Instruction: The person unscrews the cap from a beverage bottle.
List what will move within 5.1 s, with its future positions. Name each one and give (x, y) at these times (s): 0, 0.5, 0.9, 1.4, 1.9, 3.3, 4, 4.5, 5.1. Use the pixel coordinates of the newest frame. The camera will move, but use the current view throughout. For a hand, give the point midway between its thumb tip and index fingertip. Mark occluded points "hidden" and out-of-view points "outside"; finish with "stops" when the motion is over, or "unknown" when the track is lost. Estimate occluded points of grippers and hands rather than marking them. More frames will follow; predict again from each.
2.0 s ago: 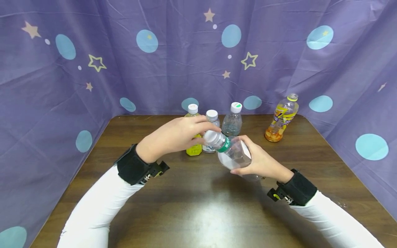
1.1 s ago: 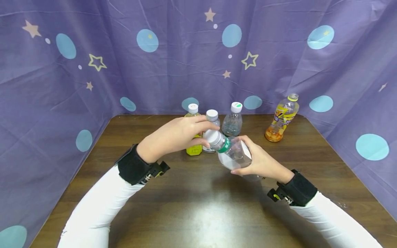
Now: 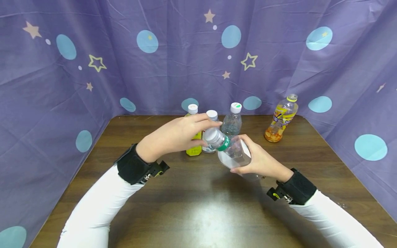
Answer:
tall clear bottle with green neck band: (238, 156) (238, 157) (238, 157) (238, 157) (238, 157) (239, 154) (270, 98) (253, 113) (253, 112)
wide translucent white cap: (212, 136) (211, 136) (211, 135) (210, 135) (174, 95) (140, 145) stops
left hand: (217, 136) (215, 138) (219, 137) (218, 138) (181, 93) (149, 136) (174, 150) (170, 152) (170, 149)
right hand: (236, 155) (237, 156) (237, 156) (237, 156) (237, 156) (241, 152) (275, 96) (260, 109) (271, 106)

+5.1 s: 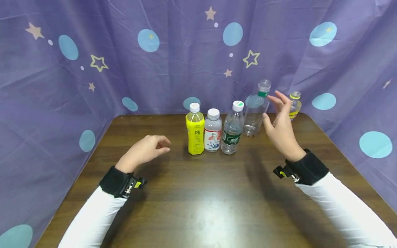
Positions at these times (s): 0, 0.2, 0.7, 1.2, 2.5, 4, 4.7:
water bottle with dark green label: (233, 130) (233, 130) (233, 130) (231, 129) (232, 161) stops
white cap with green logo: (238, 105) (238, 105) (238, 105) (238, 105) (211, 139) (208, 141) (210, 142)
left hand: (173, 148) (174, 149) (177, 151) (176, 152) (216, 142) (212, 143) (214, 145)
right hand: (274, 104) (258, 140) (246, 146) (231, 128) (228, 159) stops

